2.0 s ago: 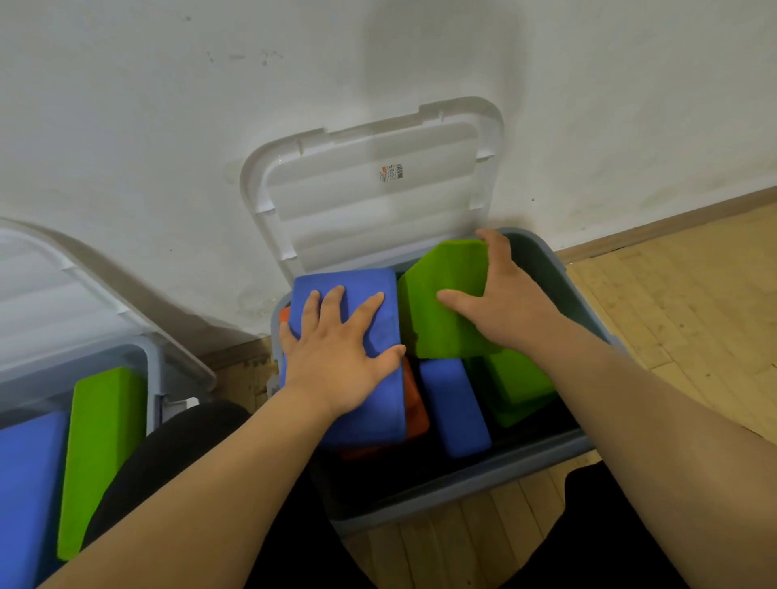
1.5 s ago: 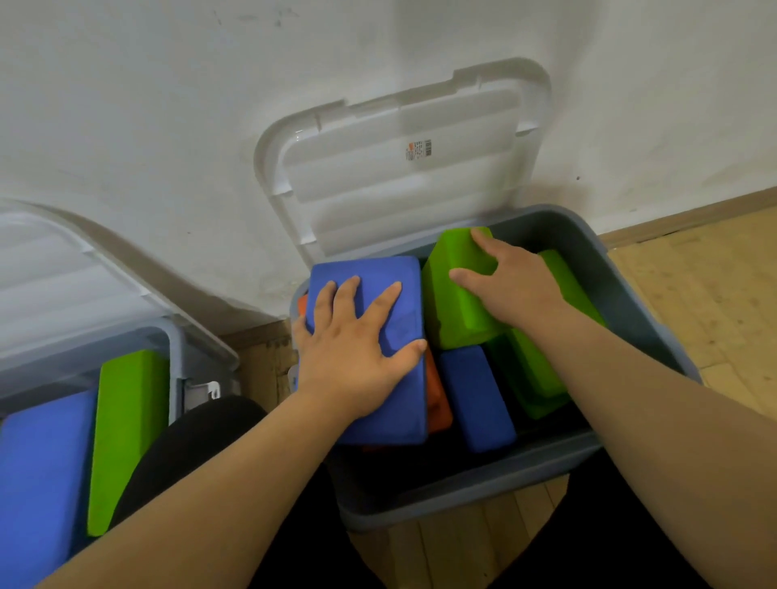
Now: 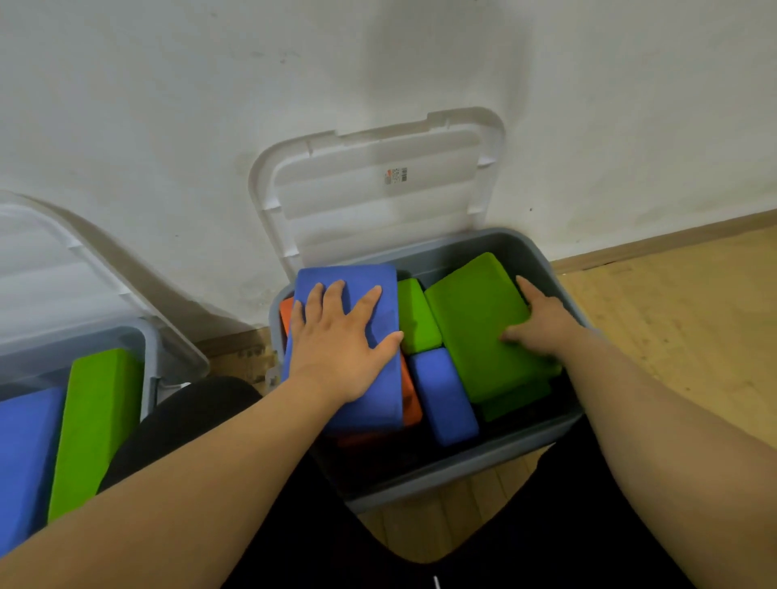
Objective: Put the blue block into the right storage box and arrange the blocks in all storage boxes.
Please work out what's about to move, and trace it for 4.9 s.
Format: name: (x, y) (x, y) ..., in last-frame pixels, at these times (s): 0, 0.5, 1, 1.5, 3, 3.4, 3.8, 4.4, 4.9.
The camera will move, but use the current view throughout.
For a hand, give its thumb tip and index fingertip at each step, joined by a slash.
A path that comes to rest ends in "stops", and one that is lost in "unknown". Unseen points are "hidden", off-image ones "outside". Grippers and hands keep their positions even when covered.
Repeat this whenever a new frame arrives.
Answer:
green foam block: (488, 325) (463, 228) (333, 293) (339, 289) (328, 293) stops
green foam block: (516, 401) (516, 401) (516, 401) (489, 354) (471, 317) (481, 304) (478, 294) (479, 291) (475, 300)
green foam block: hidden hidden hidden hidden (498, 360) (477, 352) (473, 345) (485, 332) (513, 348)
left hand: (398, 331)/(373, 283) (380, 297)/(336, 254) (388, 302)/(375, 252) (397, 298)/(380, 249) (422, 337)/(443, 312) (436, 338)/(444, 307) (440, 332)/(444, 305) (439, 324)/(446, 305) (436, 324)/(446, 307)
right hand: (495, 334)/(519, 275) (485, 252)/(540, 188) (424, 305)/(433, 267) (481, 380)/(530, 350) (491, 366)/(487, 306) (477, 380)/(504, 337) (473, 377)/(513, 338) (492, 345)/(513, 306) (492, 317)/(503, 292)

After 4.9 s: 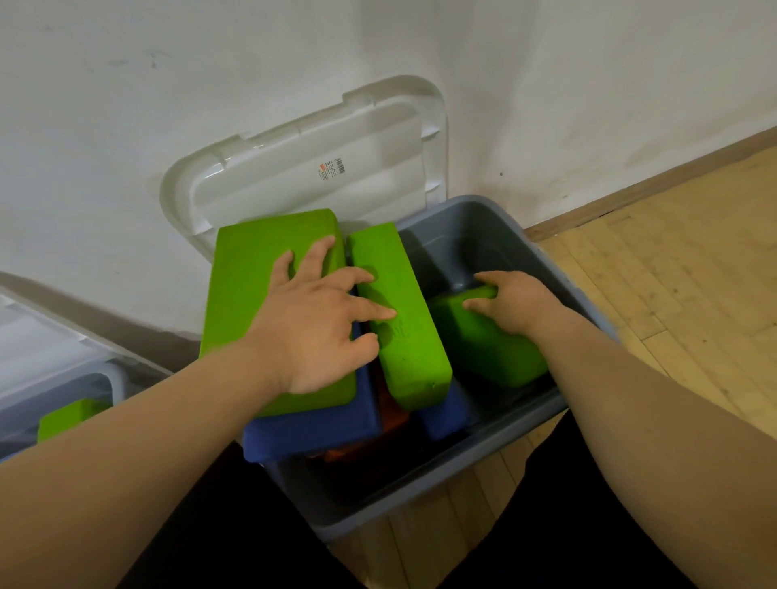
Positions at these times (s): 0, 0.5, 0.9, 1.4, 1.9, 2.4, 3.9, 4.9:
green foam block: (277, 310) (277, 310) (277, 310) (277, 310) (277, 310) (277, 310) (277, 310) (317, 232)
green foam block: (398, 313) (398, 321) (397, 327) (390, 328) (394, 299) (419, 274) (504, 344) (504, 344)
green foam block: (488, 338) (489, 370) (479, 370) (476, 376) stops
left hand: (376, 337)/(397, 310) (374, 337)/(397, 313) (373, 340)/(396, 313) (367, 337)/(387, 310) (342, 322)/(337, 274) (344, 317)/(340, 272) (323, 303)/(321, 263) (327, 292)/(293, 235)
right hand: (465, 304)/(477, 273) (462, 375)/(452, 306) (476, 367)/(458, 314) (421, 409)/(405, 293) (413, 334)/(403, 270) (454, 282)/(472, 207) (379, 339)/(382, 289) (379, 333)/(379, 241)

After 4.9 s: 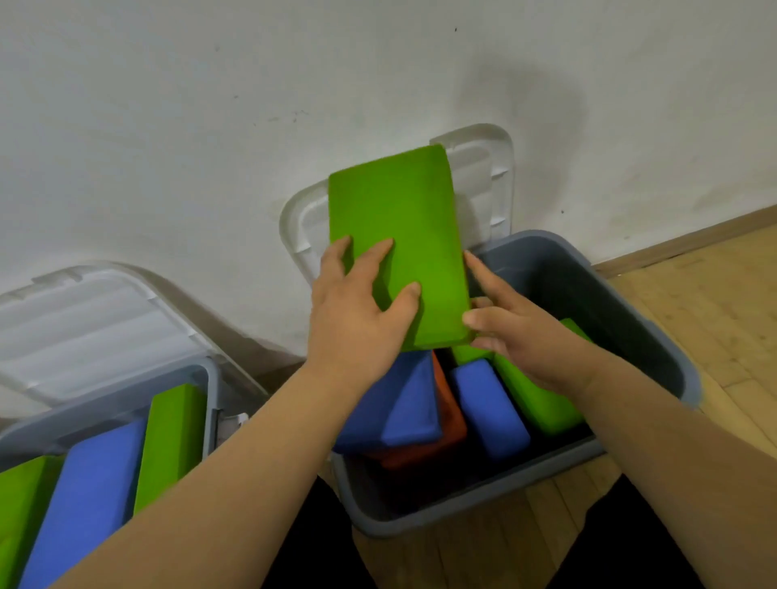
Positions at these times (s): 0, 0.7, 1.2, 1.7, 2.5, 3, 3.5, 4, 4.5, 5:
green foam block: (398, 249) (521, 299) (502, 288) (481, 288) (475, 294) (479, 303) (477, 302) (485, 311) stops
blue foam block: (391, 401) (391, 401) (391, 401) (391, 401) (391, 401) (391, 401) (391, 401) (292, 360) (420, 266) (494, 274)
left hand: (414, 288)/(386, 244) (429, 334)/(410, 296) (423, 334)/(406, 301) (424, 332)/(414, 298) (415, 336)/(407, 301) (414, 335)/(406, 301) (411, 335)/(406, 303) (392, 343)/(367, 306) (425, 343)/(402, 306) (433, 354)/(411, 320)
right hand: (455, 327)/(456, 254) (526, 295)/(559, 248) (516, 307)/(547, 229) (477, 296)/(492, 246) (462, 296)/(477, 258) (467, 316)/(478, 287) (463, 322)/(471, 290) (420, 372)/(422, 328) (484, 308)/(511, 228) (542, 338)/(541, 243)

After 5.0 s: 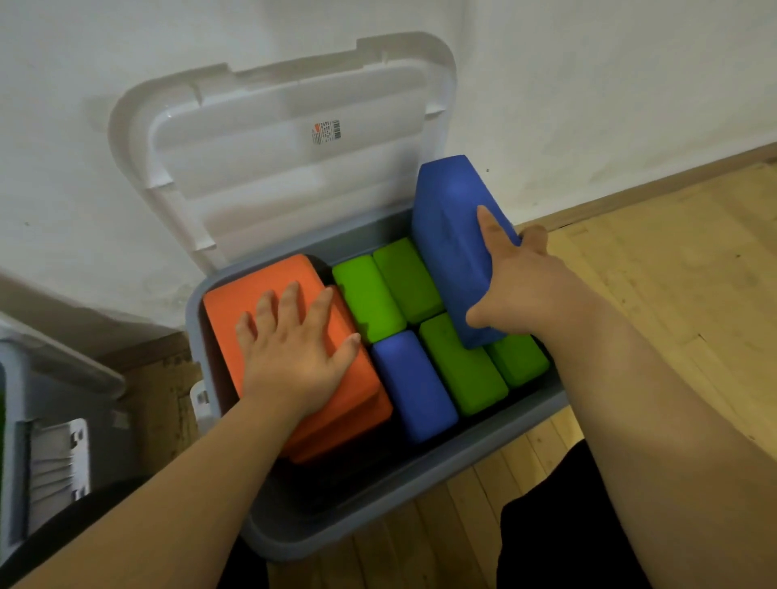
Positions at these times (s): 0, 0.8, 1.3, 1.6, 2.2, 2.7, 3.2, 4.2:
blue foam block: (465, 247) (467, 230) (483, 242) (458, 236) (439, 245) (435, 248) (434, 249) (427, 262)
left hand: (355, 332)/(326, 289) (356, 329)/(327, 284) (357, 329)/(327, 283) (356, 329)/(326, 283) (357, 327)/(328, 281) (357, 330)/(328, 287) (341, 334)/(319, 288) (302, 349)/(258, 289)
right hand: (481, 314)/(486, 204) (479, 269)/(505, 181) (481, 231)/(519, 166) (453, 224)/(480, 164) (418, 229)/(436, 186) (416, 250)/(438, 218) (399, 276)/(421, 235) (325, 321)/(348, 258)

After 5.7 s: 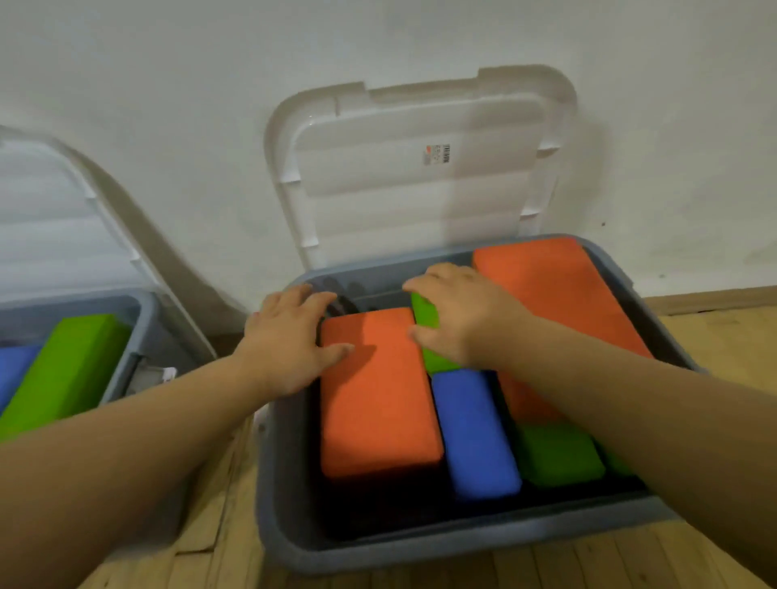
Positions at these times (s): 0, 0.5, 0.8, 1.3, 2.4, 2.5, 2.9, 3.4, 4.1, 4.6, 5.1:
orange foam block: (376, 391) (357, 395) (348, 425) (392, 381) (568, 299) stops
green foam block: hidden hidden hidden hidden (379, 397) (379, 397) (379, 397) (379, 397) (378, 397) (378, 410) (361, 391)
left hand: (358, 348)/(333, 294) (326, 369)/(296, 317) (321, 357)/(297, 314) (361, 324)/(342, 271) (387, 296)/(378, 258) (343, 311)/(331, 267) (304, 367)/(295, 320) (311, 363)/(300, 317) (308, 360)/(300, 314) (309, 357)/(299, 309) (304, 346)/(284, 285)
right hand: (410, 328)/(413, 286) (351, 373)/(371, 297) (359, 363)/(360, 286) (411, 291)/(418, 233) (450, 238)/(448, 192) (401, 269)/(397, 224) (361, 360)/(370, 329) (391, 354)/(393, 299) (365, 359)/(377, 327) (349, 384)/(366, 310) (333, 351)/(344, 271)

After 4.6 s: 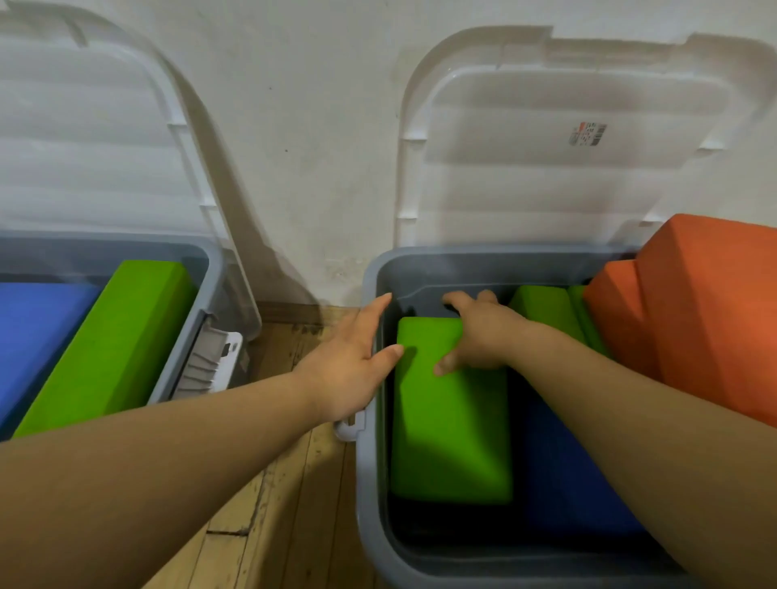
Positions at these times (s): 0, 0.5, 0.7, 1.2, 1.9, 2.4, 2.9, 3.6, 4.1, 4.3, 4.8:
green foam block: (450, 410) (465, 392) (470, 292) (406, 256) (314, 252) (310, 254) (317, 248) (315, 247) (317, 247) (322, 230) (448, 192)
orange foam block: (449, 484) (449, 484) (449, 484) (449, 484) (441, 429) (441, 428) (447, 449) (467, 351) (481, 363) (495, 364) (495, 364)
left hand: (400, 344)/(389, 289) (420, 333)/(387, 259) (433, 258)/(372, 158) (396, 225)/(362, 106) (325, 254)/(317, 160) (319, 264)/(309, 167) (321, 260)/(317, 166) (326, 256)/(328, 156) (328, 258)/(330, 161) (331, 237)/(341, 133) (420, 175)/(418, 49)
right hand: (432, 379)/(447, 300) (449, 343)/(460, 254) (482, 243)/(503, 147) (471, 182)/(495, 97) (416, 376)/(443, 330) (413, 394)/(445, 339) (430, 393)/(433, 339) (449, 315)/(468, 255) (462, 322)/(492, 267) (428, 284)/(460, 191) (518, 203)/(522, 48)

